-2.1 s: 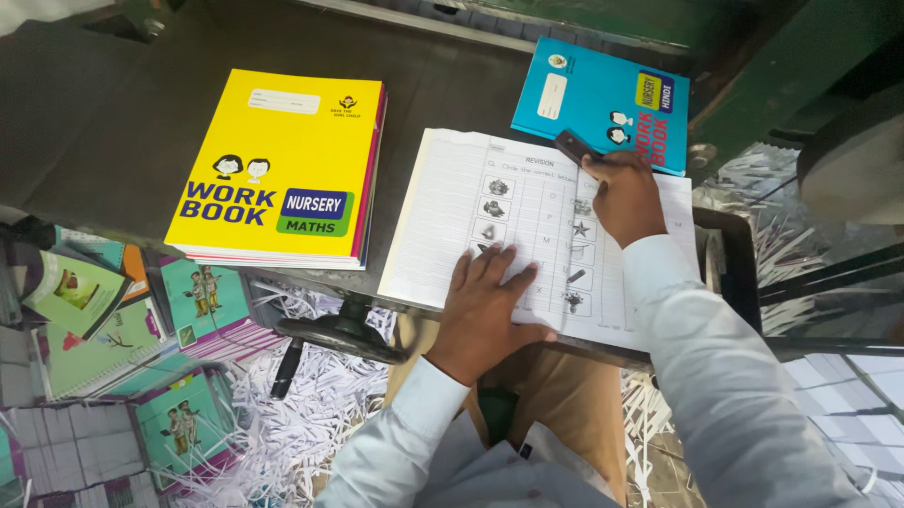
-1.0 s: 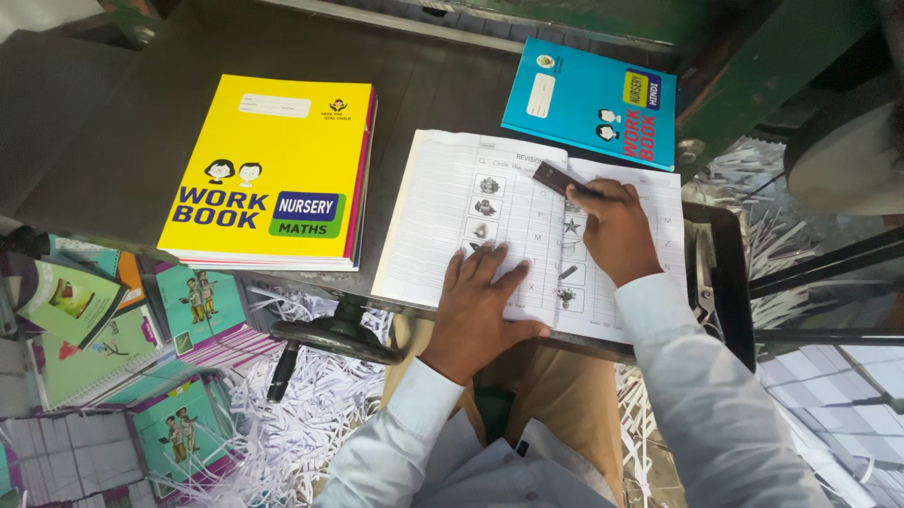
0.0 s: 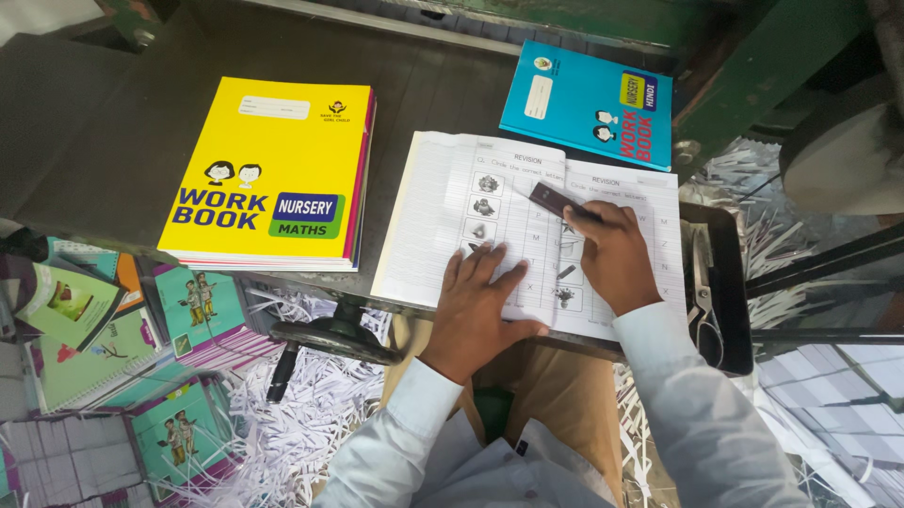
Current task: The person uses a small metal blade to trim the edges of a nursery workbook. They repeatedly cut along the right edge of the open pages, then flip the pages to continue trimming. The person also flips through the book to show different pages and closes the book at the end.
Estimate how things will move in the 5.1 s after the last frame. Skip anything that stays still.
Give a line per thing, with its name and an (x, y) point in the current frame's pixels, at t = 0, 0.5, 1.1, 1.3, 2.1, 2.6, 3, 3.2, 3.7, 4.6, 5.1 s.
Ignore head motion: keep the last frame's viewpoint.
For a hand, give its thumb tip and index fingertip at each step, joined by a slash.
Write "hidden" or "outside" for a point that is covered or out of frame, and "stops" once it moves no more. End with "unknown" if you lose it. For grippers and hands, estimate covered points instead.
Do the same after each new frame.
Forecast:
small dark metal blade: (559, 203) (557, 215) (557, 233) (556, 240) (555, 261) (556, 283) (556, 292) (556, 297) (558, 313) (674, 253) (689, 252)
left hand: (544, 333)/(521, 265) (546, 334)/(521, 265) (547, 334)/(509, 252) (547, 335)/(503, 241) (546, 335)/(497, 229) (546, 334)/(498, 228) (548, 335)/(499, 228) (546, 336)/(499, 229) (543, 337)/(500, 235) (575, 344)/(557, 272) (654, 373)/(646, 334)
right hand: (593, 237)/(566, 211) (593, 250)/(566, 222) (591, 268)/(565, 240) (591, 277)/(564, 250) (592, 297)/(565, 270) (593, 318)/(567, 292) (601, 334)/(568, 304) (604, 338)/(570, 306) (610, 347)/(572, 320) (680, 288)/(684, 259) (691, 287)/(698, 258)

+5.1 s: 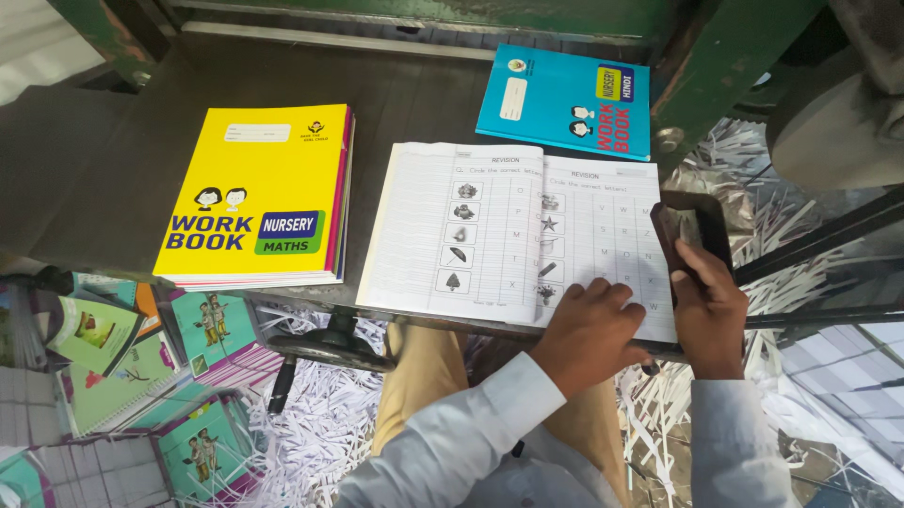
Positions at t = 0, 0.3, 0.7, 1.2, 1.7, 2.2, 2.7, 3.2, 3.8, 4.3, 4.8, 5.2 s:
small dark metal blade: (670, 240) (675, 241) (681, 243) (694, 240) (710, 237) (712, 236) (712, 237) (717, 235) (714, 234) (712, 233) (707, 233) (725, 240)
left hand: (643, 363)/(631, 325) (642, 346)/(633, 320) (652, 350)/(632, 319) (640, 306)/(630, 309) (628, 295)/(621, 296) (634, 299)/(617, 302) (621, 281)/(618, 284) (624, 286)/(616, 291) (623, 283)/(611, 293) (600, 275)/(586, 284) (574, 292)/(562, 292) (576, 299)/(563, 301)
right hand: (676, 274)/(679, 245) (680, 274)/(685, 247) (686, 274)/(694, 243) (694, 275)/(703, 247) (705, 274)/(718, 248) (707, 277)/(719, 247) (705, 275)/(718, 246) (712, 272)/(721, 245) (715, 271)/(719, 241) (713, 271)/(717, 245) (713, 271)/(709, 241) (691, 262)/(696, 263)

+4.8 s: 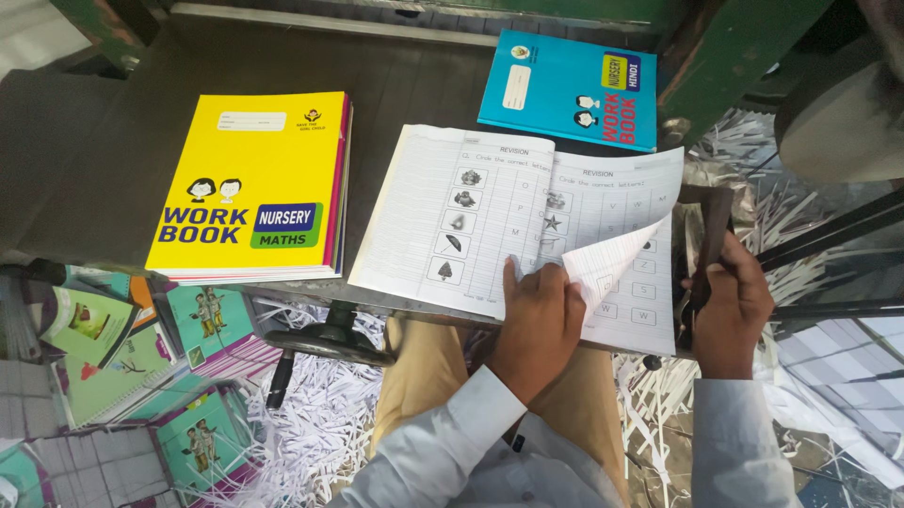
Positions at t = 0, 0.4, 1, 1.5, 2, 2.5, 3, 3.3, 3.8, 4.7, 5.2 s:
small dark metal blade: (715, 229) (733, 236) (694, 231) (698, 230) (696, 230) (696, 230) (695, 231) (697, 232) (695, 230) (684, 231) (657, 232)
left hand: (576, 289)/(564, 289) (577, 297)/(564, 298) (576, 307)/(562, 289) (576, 297)/(565, 281) (566, 297)/(554, 294) (517, 285)/(520, 239) (463, 272)/(462, 263) (444, 279)/(442, 262) (445, 291)/(443, 268) (477, 292)/(453, 266) (501, 306)/(513, 270)
right hand: (720, 268)/(716, 237) (697, 258)/(702, 259) (659, 268)/(675, 264) (667, 261)/(681, 253) (667, 260)/(680, 249) (665, 260)/(680, 251) (667, 259)/(681, 251) (668, 259)/(682, 251) (667, 258)/(682, 250) (666, 251)/(688, 241) (649, 253)/(665, 228)

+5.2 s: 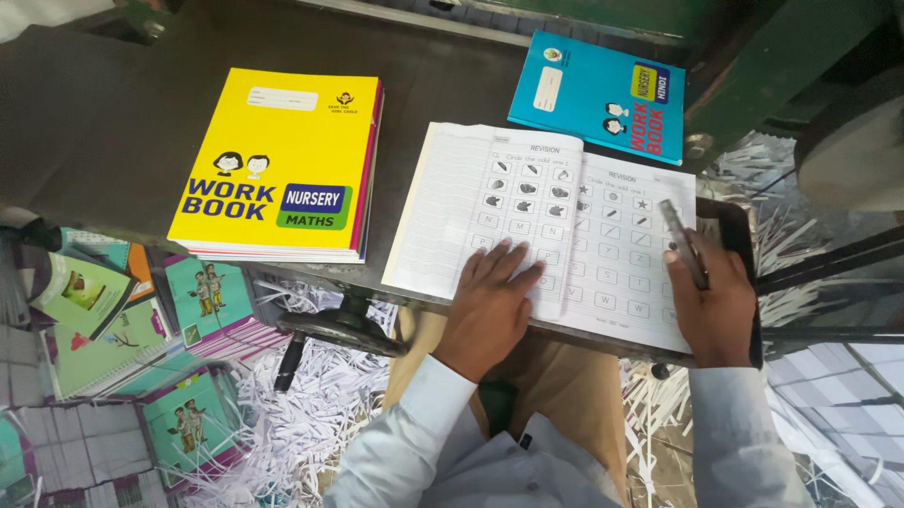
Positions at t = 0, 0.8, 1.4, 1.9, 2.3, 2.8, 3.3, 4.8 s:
small dark metal blade: (682, 240) (591, 235) (565, 245) (563, 238) (562, 225) (560, 212) (560, 201) (568, 147)
left hand: (524, 302)/(539, 267) (556, 326)/(535, 265) stops
right hand: (673, 260)/(690, 237) (607, 263)/(603, 233) (586, 264)/(576, 235) (586, 255)/(576, 226) (586, 241)/(573, 216) (583, 228)/(571, 204) (584, 217)/(572, 194) (582, 165)/(583, 141)

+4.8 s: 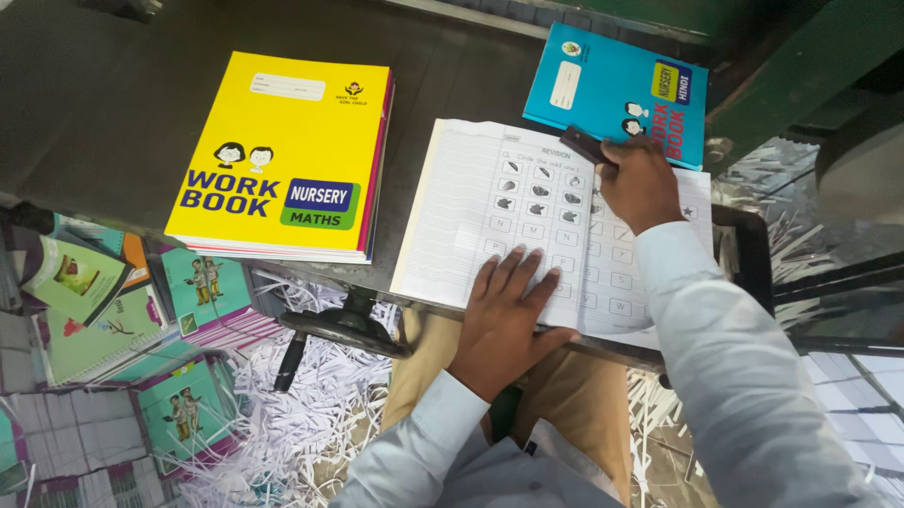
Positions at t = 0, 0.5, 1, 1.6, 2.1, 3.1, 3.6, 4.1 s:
small dark metal blade: (588, 148) (584, 162) (581, 197) (576, 234) (575, 267) (618, 299) (766, 258) (755, 256)
left hand: (575, 332)/(553, 272) (575, 334)/(554, 271) (577, 334)/(544, 273) (577, 334)/(534, 252) (576, 338)/(512, 235) (587, 350)/(533, 242) (664, 373)/(662, 320) (685, 340)/(673, 333)
right hand: (602, 168)/(604, 143) (600, 186)/(600, 158) (599, 217)/(596, 190) (598, 255)/(593, 226) (596, 289)/(591, 258) (633, 323)/(628, 288) (761, 278)/(756, 264) (745, 279)/(757, 268)

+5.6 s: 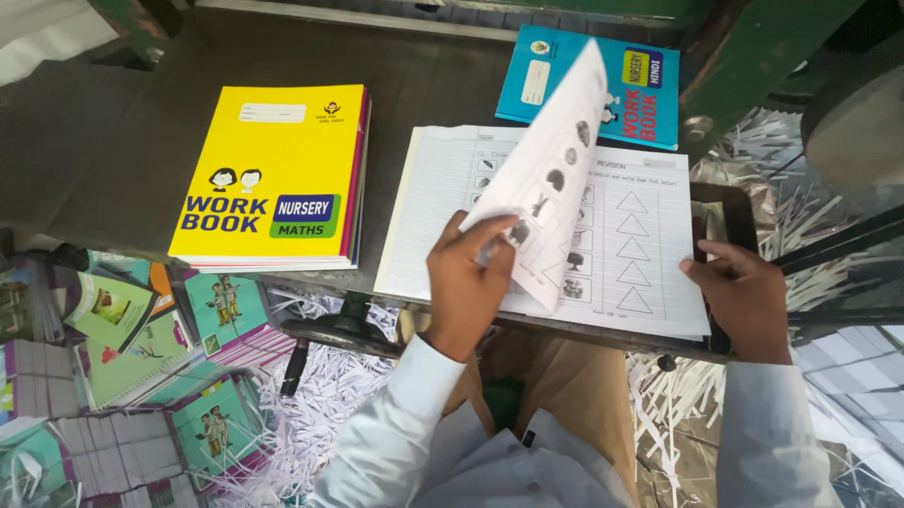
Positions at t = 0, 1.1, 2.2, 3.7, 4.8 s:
open workbook with white pages: (544, 230) (536, 230) (521, 226) stops
left hand: (500, 248)/(512, 220) (615, 246)/(604, 218) (547, 240)/(548, 214) (532, 244)/(537, 162) (486, 268)/(468, 235)
right hand: (686, 267)/(701, 247) (566, 281)/(561, 261) (637, 261)/(669, 253) (639, 267)/(669, 249) (699, 257)/(712, 258)

